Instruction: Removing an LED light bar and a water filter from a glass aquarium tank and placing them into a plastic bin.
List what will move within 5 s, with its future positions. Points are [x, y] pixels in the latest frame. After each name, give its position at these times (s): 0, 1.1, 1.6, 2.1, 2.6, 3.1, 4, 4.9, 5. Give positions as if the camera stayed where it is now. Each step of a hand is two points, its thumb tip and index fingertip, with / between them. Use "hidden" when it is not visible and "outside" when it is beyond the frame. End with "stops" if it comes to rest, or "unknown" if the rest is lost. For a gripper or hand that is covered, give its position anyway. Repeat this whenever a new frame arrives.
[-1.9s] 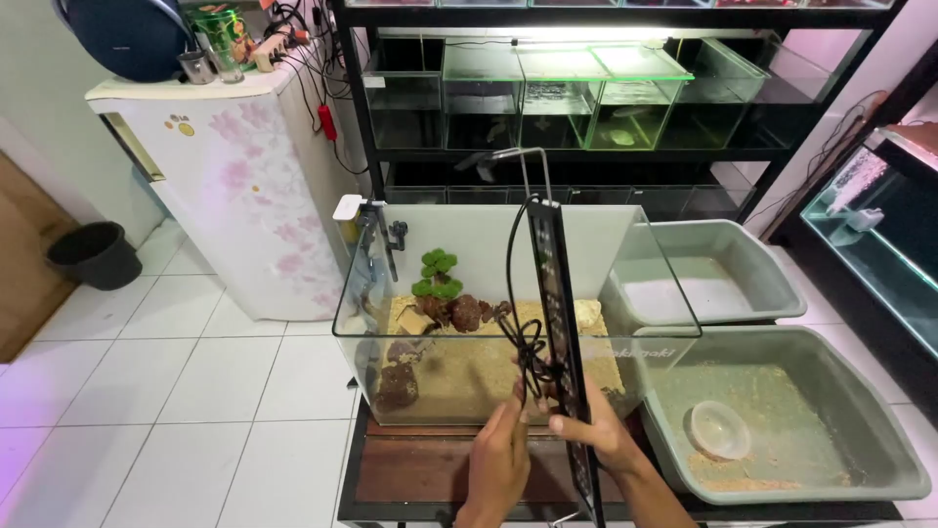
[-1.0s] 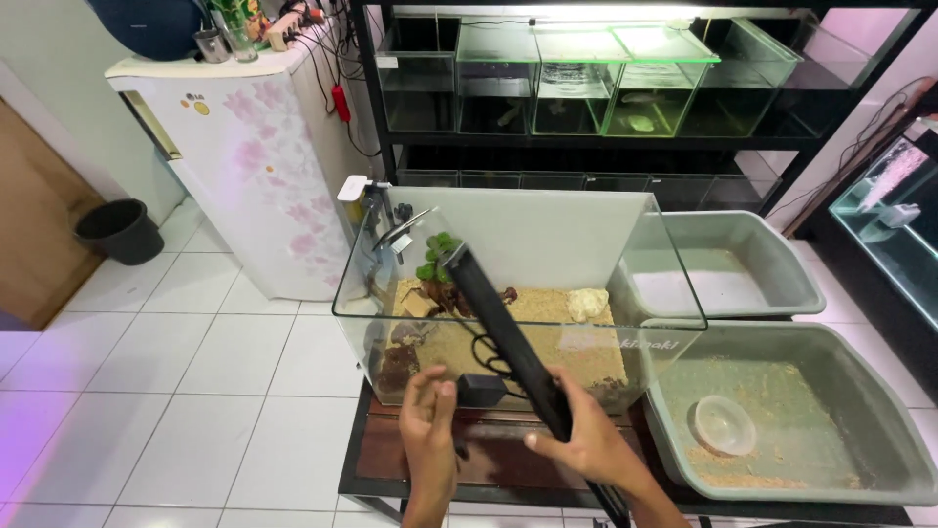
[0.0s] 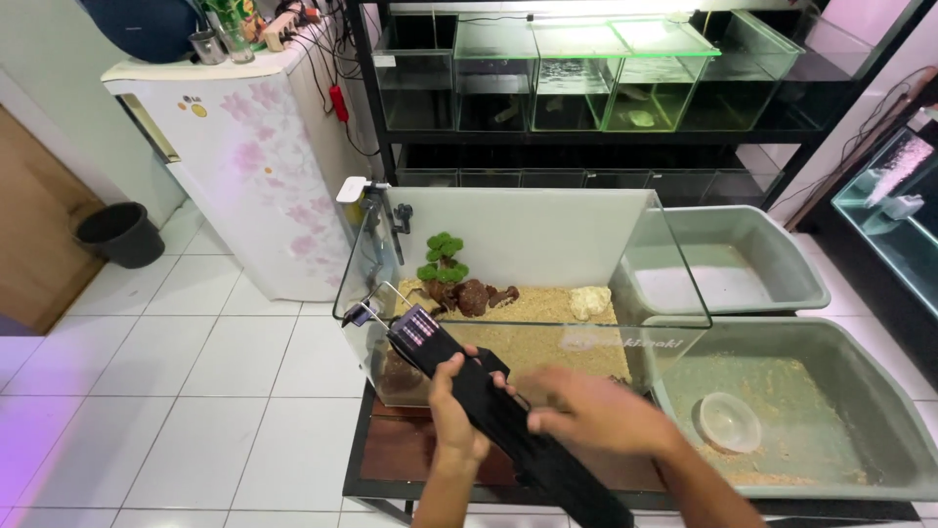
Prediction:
black LED light bar with cord: [506, 425] [525, 401] [499, 454] [380, 467] [369, 469] [373, 455] [357, 452] [426, 486] [428, 485]
metal wire mounting bracket: [372, 308] [342, 287] [420, 306] [519, 438] [517, 430] stops
metal wire mounting bracket: hidden hidden hidden outside [549, 493] [552, 468] [684, 488] [522, 435] [521, 434]
left hand: [461, 358]/[473, 355] [507, 368]/[501, 372] [466, 407]/[468, 392] [302, 436]/[322, 417] [278, 450]/[303, 432] [286, 441]/[311, 426] [261, 445]/[289, 424] [343, 469]/[365, 444] [345, 467]/[367, 442]
right hand: [530, 422]/[514, 383] [341, 271]/[328, 285] [440, 290]/[413, 294] [521, 441]/[515, 442] [526, 445]/[511, 419] [568, 429]/[571, 394] [723, 483]/[686, 434] [531, 439]/[529, 406] [532, 449]/[530, 405]

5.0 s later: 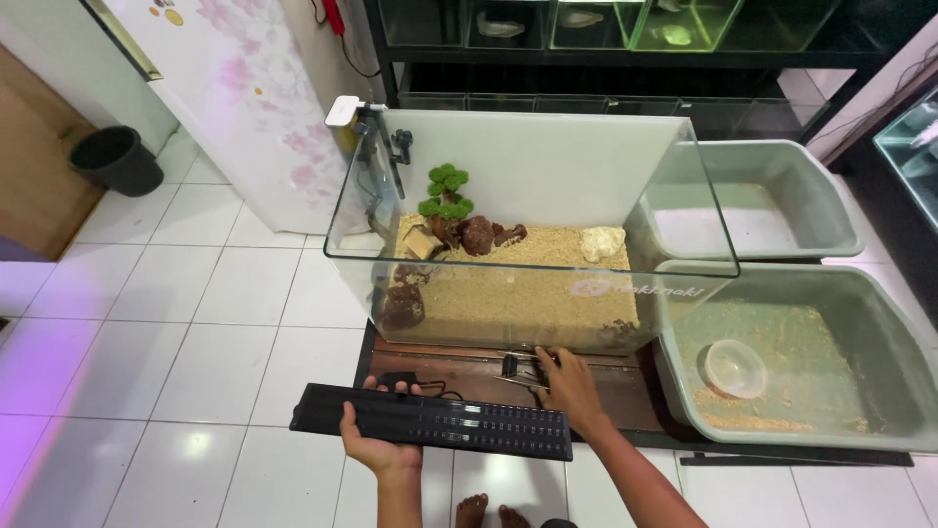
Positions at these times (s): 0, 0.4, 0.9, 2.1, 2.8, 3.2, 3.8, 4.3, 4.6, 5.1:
black LED light bar with cord: [432, 422] [437, 417] [450, 405] [664, 486] [825, 397] [817, 329] [771, 247] [763, 230] [763, 231] [768, 239]
metal wire mounting bracket: [517, 365] [520, 372] [577, 371] [905, 464] outside [895, 220] [738, 163] [704, 170] [725, 166] [725, 166]
metal wire mounting bracket: [526, 374] [529, 377] [583, 377] [850, 501] [928, 358] [865, 270] [736, 186] [703, 187] [721, 159] [739, 215]
left hand: [350, 404]/[372, 381] [356, 400]/[379, 380] [377, 387]/[398, 375] [614, 415]/[639, 408] [798, 323]/[818, 331] [770, 251]/[790, 258] [724, 206]/[742, 205] stops
right hand: [536, 388]/[537, 347] [547, 382]/[538, 347] [602, 374]/[597, 347] [875, 463]/[827, 440] outside/[886, 306] [865, 228]/[818, 237] [713, 183]/[701, 179] [690, 193]/[688, 172] [722, 166]/[704, 158] [738, 202]/[738, 204]

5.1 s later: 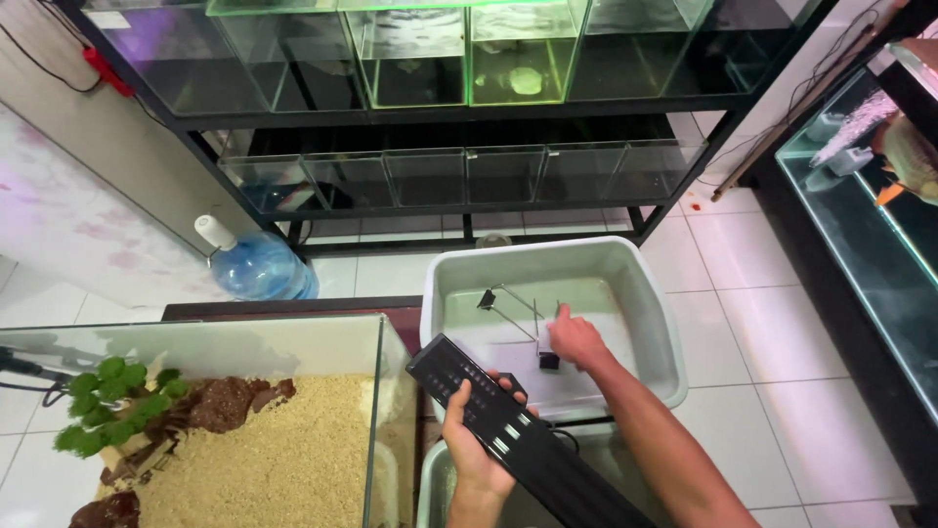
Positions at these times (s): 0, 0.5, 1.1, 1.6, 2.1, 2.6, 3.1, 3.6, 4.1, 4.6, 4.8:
black LED light bar with cord: [520, 440] [518, 444] [510, 432] [518, 418] [547, 401] [481, 315] [511, 300] [515, 291] stops
metal wire mounting bracket: [503, 309] [503, 309] [477, 299] [456, 301] [471, 296] hidden hidden hidden hidden hidden hidden
metal wire mounting bracket: [547, 343] [546, 358] [487, 305] [468, 303] [484, 299] hidden hidden hidden hidden hidden hidden
left hand: [470, 383]/[495, 378] [464, 386]/[488, 382] [469, 382]/[494, 380] [473, 367]/[500, 363] [465, 335]/[490, 326] [448, 300]/[462, 286] [466, 288]/[465, 287] [504, 286]/[456, 305] [500, 309]/[492, 311] [463, 298]/[475, 305] [465, 308]/[491, 325]
right hand: [552, 320]/[561, 314] [568, 368]/[543, 338] [483, 322]/[499, 288] [459, 317]/[471, 276] [535, 329]/[508, 312] [547, 372]/[525, 300] [547, 330]/[523, 284] [542, 308]/[521, 270] [538, 296]/[515, 266] [522, 327]/[510, 277] [524, 320]/[509, 277]

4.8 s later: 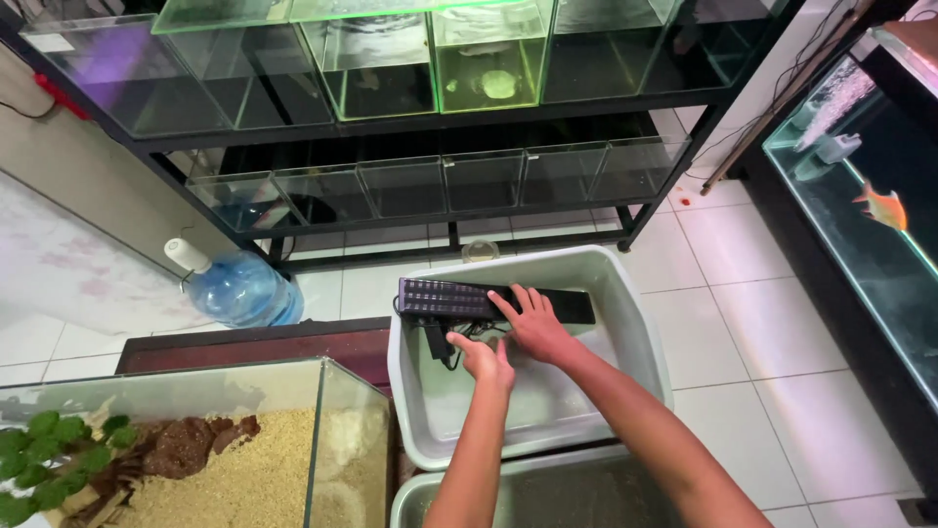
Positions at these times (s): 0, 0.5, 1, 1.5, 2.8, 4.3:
black LED light bar with cord: [495, 302] [496, 302] [505, 343] stops
left hand: [446, 327]/[476, 341] [450, 321]/[424, 332] [468, 339]/[451, 323] outside outside outside
right hand: [510, 336]/[491, 292] [508, 334]/[495, 290] [514, 363]/[508, 315] outside/[547, 519] outside outside

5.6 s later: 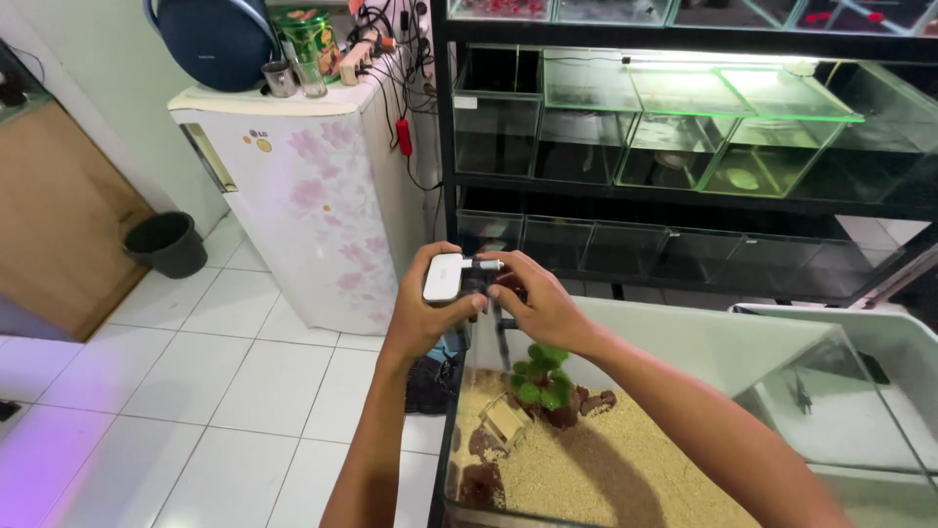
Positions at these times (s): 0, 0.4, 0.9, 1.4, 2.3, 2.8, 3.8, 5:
hang-on water filter with white lid: [463, 290] [494, 362] outside outside outside outside outside outside
left hand: [493, 305]/[465, 255] [525, 343]/[485, 289] outside/[603, 496] outside outside outside outside outside
right hand: [490, 284]/[479, 254] [528, 355]/[532, 279] outside/[685, 466] outside outside outside outside outside

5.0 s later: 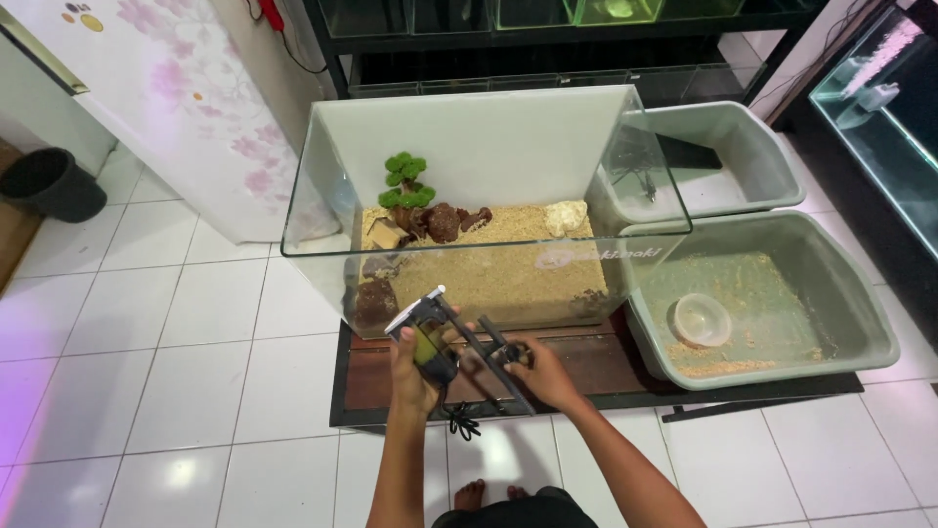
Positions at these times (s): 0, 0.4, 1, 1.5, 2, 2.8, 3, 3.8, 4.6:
hang-on water filter with white lid: [440, 340] [435, 348] [435, 352] [446, 349] [439, 382] [438, 390] [440, 398] [429, 408] [442, 426]
left hand: [403, 325]/[433, 303] [400, 332]/[429, 309] [401, 341]/[425, 316] [422, 336]/[440, 315] [382, 338]/[440, 314] [398, 337]/[446, 346] [414, 365]/[444, 365] [407, 373]/[428, 370] [426, 381]/[441, 380]
right hand: [506, 368]/[505, 340] [511, 376]/[505, 354] [507, 375]/[504, 358] [513, 335]/[493, 326] [481, 372]/[482, 381] [482, 377]/[495, 398] [485, 385]/[481, 414] [478, 391]/[494, 410] [489, 400]/[495, 421]

